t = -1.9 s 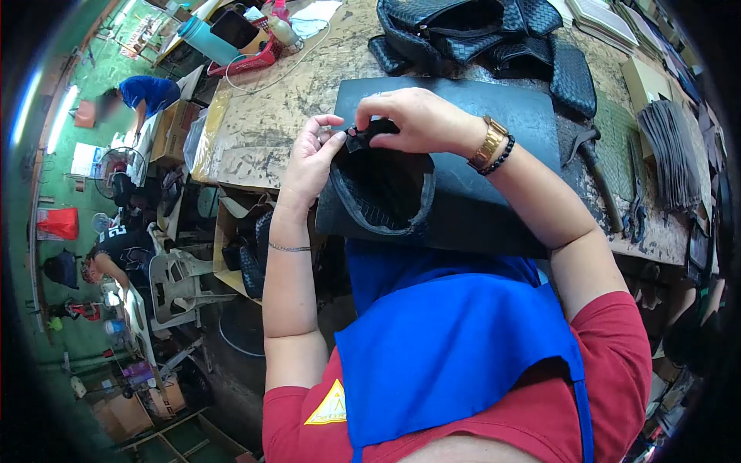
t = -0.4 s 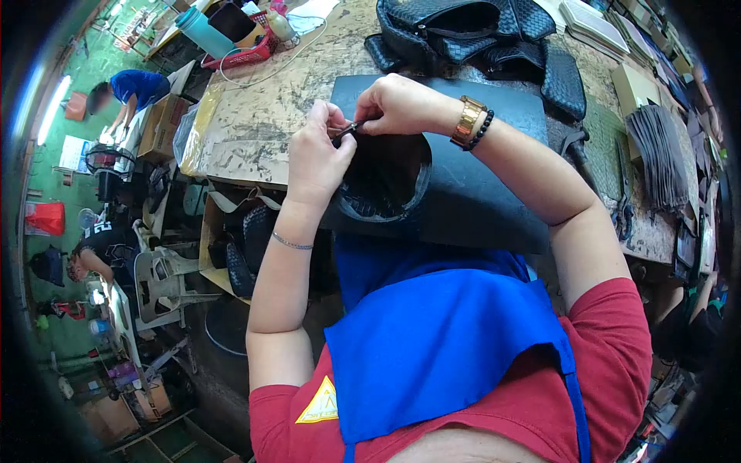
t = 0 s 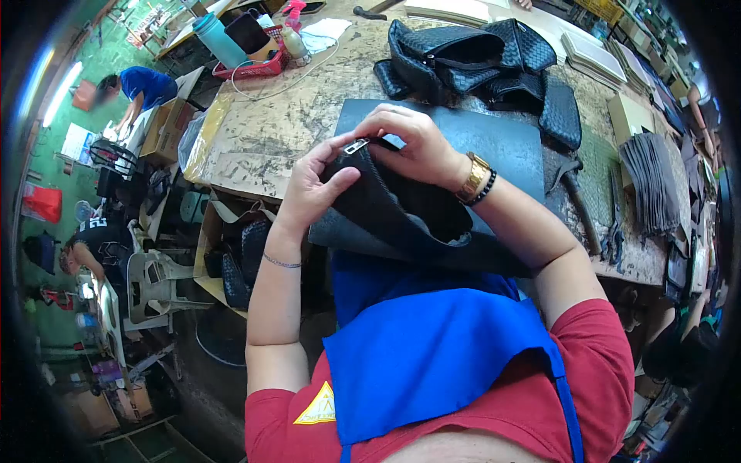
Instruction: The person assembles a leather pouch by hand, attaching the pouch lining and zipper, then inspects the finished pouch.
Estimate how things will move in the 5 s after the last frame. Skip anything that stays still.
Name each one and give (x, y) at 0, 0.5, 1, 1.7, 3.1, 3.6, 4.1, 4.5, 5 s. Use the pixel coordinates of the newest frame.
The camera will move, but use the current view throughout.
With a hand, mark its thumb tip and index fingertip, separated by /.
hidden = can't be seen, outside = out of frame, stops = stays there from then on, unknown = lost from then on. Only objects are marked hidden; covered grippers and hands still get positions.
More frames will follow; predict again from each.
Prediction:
black woven leather zipper pouch: (394, 203) (390, 220) (418, 223) (391, 174) (394, 172) (393, 173) (403, 179) stops
large stack of gray-brown fabric linings: (651, 182) (651, 182) (651, 182) (647, 180) outside (275, 136) (254, 144) stops
small stack of gray-brown fabric linings: hidden hidden hidden hidden (524, 114) (524, 114) (524, 114) (549, 101) (558, 109)
left hand: (352, 172)/(354, 139) (362, 192)/(359, 164) (388, 187)/(387, 169) (341, 173)/(323, 152) (343, 173)/(324, 151) (344, 177)/(325, 154) (353, 181)/(338, 153) stops
right hand: (374, 151)/(356, 135) (394, 169)/(382, 165) (401, 181)/(398, 166) (636, 201)/(665, 173) (624, 16)/(631, 6) (291, 151)/(256, 104) (539, 132)/(579, 99) (555, 129)/(562, 106) (592, 145)/(595, 127)

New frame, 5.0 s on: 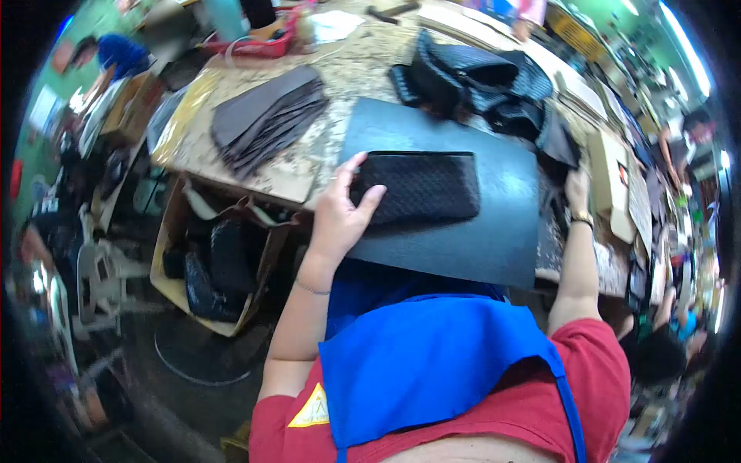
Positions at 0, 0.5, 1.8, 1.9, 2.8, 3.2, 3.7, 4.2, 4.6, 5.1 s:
black woven leather zipper pouch: (415, 188) (419, 185) (417, 196) (417, 196) (417, 196) (417, 196) (417, 196) (417, 196) (430, 177) (413, 208)
small stack of gray-brown fabric linings: (558, 141) (486, 17) (300, 90) stops
single brown fabric pouch lining: hidden hidden (312, 73) (326, 65) (440, 97) (458, 184) (447, 115) (495, 86) (521, 116) (406, 152)
left hand: (381, 189)/(362, 156) (383, 189)/(363, 154) (292, 131)/(281, 109) (292, 131)/(282, 109) (402, 91)/(402, 83) (472, 129)/(455, 128) (388, 87)/(379, 90) (470, 128)/(450, 120) (428, 178)/(431, 167) (391, 205)/(396, 189)
right hand: (573, 173)/(578, 158) (458, 24)/(454, 8) (325, 67)/(329, 64) (337, 47)/(340, 44) (481, 43)/(489, 22) (455, 160)/(452, 114) (492, 125)/(478, 117) (551, 116)/(494, 84) (552, 93)/(540, 75) (434, 184)/(427, 180)

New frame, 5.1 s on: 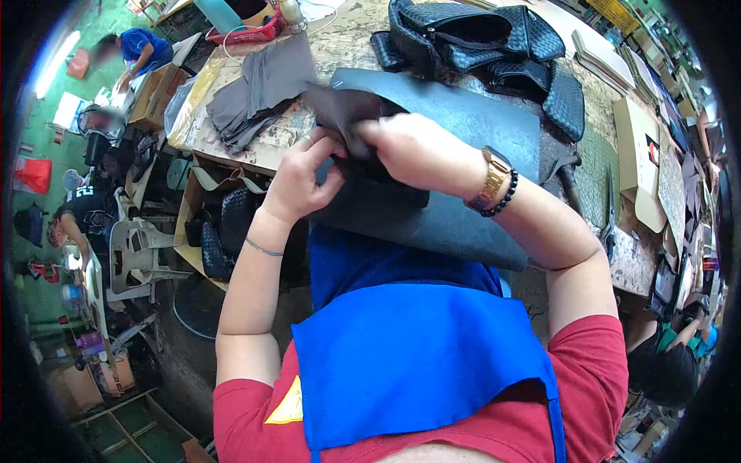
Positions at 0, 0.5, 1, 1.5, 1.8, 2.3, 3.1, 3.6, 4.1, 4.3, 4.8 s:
black woven leather zipper pouch: (380, 174) (382, 165) (381, 154) (382, 148) (380, 144) (391, 144) (396, 155) (400, 155) (399, 154) (397, 152) (393, 148)
single brown fabric pouch lining: (345, 116) (362, 134) (382, 150) (381, 146) (380, 142) (387, 132) (393, 142) stops
left hand: (333, 169)/(337, 153) (357, 140)/(348, 134) (351, 142)/(342, 137) (342, 134)/(329, 129) (345, 125)/(345, 118) (345, 120)/(349, 117) (345, 130)/(353, 126) (344, 132)/(353, 129) (349, 127)/(356, 121) (357, 124)/(359, 116) (364, 122)/(366, 115)
right hand: (379, 147)/(373, 143) (373, 174)/(387, 162) (384, 109)/(386, 95) (399, 111)/(390, 106) (384, 121)/(386, 111) (387, 104)/(403, 102) unknown

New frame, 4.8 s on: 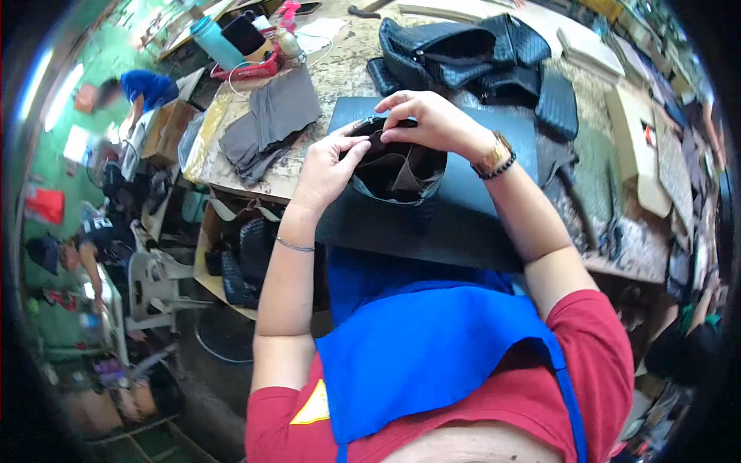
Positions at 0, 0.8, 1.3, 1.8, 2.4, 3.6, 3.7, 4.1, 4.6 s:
black woven leather zipper pouch: (397, 169) (397, 174) (399, 174) (396, 183) (408, 170) (368, 189) (368, 189) (372, 194) (370, 195)
single brown fabric pouch lining: (398, 166) (398, 170) (399, 169) (396, 180) (409, 168) (366, 181) (367, 182) (372, 188) (369, 189)
left hand: (366, 147)/(368, 141) (367, 141)/(363, 138) (368, 137)/(362, 142) (367, 143)/(360, 148) (357, 132)/(333, 111) (365, 192)/(340, 145) (355, 188)/(344, 151) (364, 181)/(357, 170) (355, 175)/(351, 176)
right hand: (386, 141)/(390, 133) (388, 132)/(389, 125) (386, 130)/(393, 127) (386, 138)/(396, 133) (410, 109)/(408, 93) (373, 158)/(372, 137) (376, 154)/(373, 132) (369, 154)/(375, 146) (380, 162)/(378, 157)

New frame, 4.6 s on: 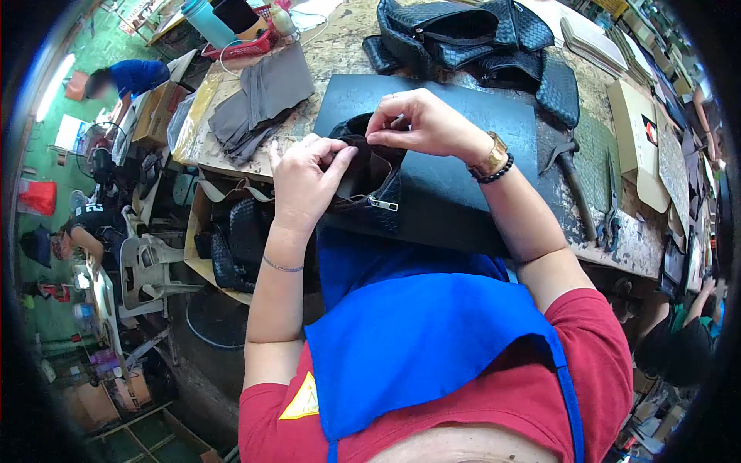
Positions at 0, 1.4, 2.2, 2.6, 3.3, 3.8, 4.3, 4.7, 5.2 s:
black woven leather zipper pouch: (364, 174) (357, 176) (355, 181) (355, 180) (360, 177) (348, 162) (359, 157) stops
single brown fabric pouch lining: (362, 168) (353, 167) (351, 172) (351, 172) (356, 168) (345, 153) (362, 142) stops
left hand: (349, 152)/(343, 154) (343, 143)/(333, 150) (340, 137)/(327, 151) (344, 134)/(340, 132) (344, 131)/(341, 128) (357, 110)/(354, 101) (347, 119)/(335, 110) (356, 121)/(350, 120) (359, 134)/(353, 133)
right hand: (375, 140)/(373, 135) (362, 128)/(367, 124) (357, 131)/(370, 127) (358, 130)/(370, 126) (371, 119)/(381, 114) (379, 119)/(390, 118) (368, 119)/(374, 105) (377, 110)/(379, 104) (379, 106)/(385, 108)

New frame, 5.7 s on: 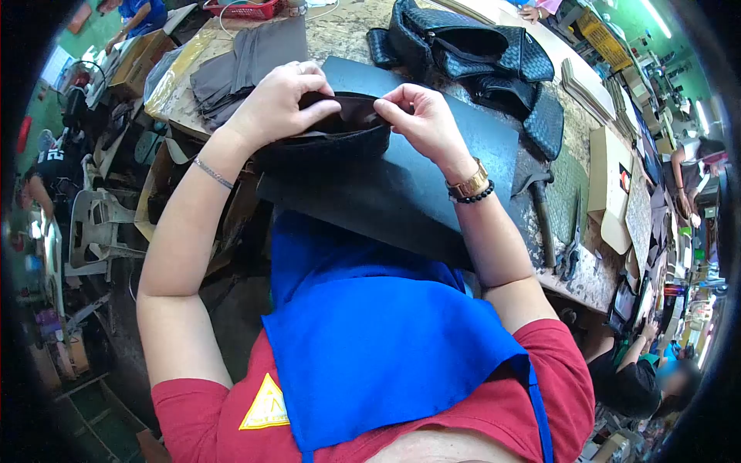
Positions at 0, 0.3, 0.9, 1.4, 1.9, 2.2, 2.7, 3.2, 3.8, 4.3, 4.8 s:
black woven leather zipper pouch: (328, 134) (324, 138) (322, 137) (331, 146) (343, 157) (343, 159) (339, 161) (342, 169) (352, 172) stops
single brown fabric pouch lining: (342, 117) (335, 124) (330, 123) (335, 142) (341, 148) (343, 151) (342, 154) (341, 159) (353, 165) (358, 164) (350, 165)
left hand: (327, 103)/(322, 96) (327, 109)/(321, 110) (333, 105)/(322, 109) (341, 119)/(332, 118) (327, 119)/(321, 119) (328, 119)/(322, 120) (325, 124)/(324, 120) (320, 129)/(314, 125) (358, 142)/(341, 136) (354, 137)/(349, 125) (352, 135)/(343, 133)
right hand: (375, 105)/(378, 108) (376, 109)/(379, 115) (371, 108)/(374, 112) (363, 121)/(368, 123) (378, 132)/(377, 129) (375, 132)/(374, 127) (373, 131)/(374, 131) (386, 148)/(388, 143) (388, 144)/(389, 141) (389, 143)/(389, 138) (388, 145)/(392, 144)

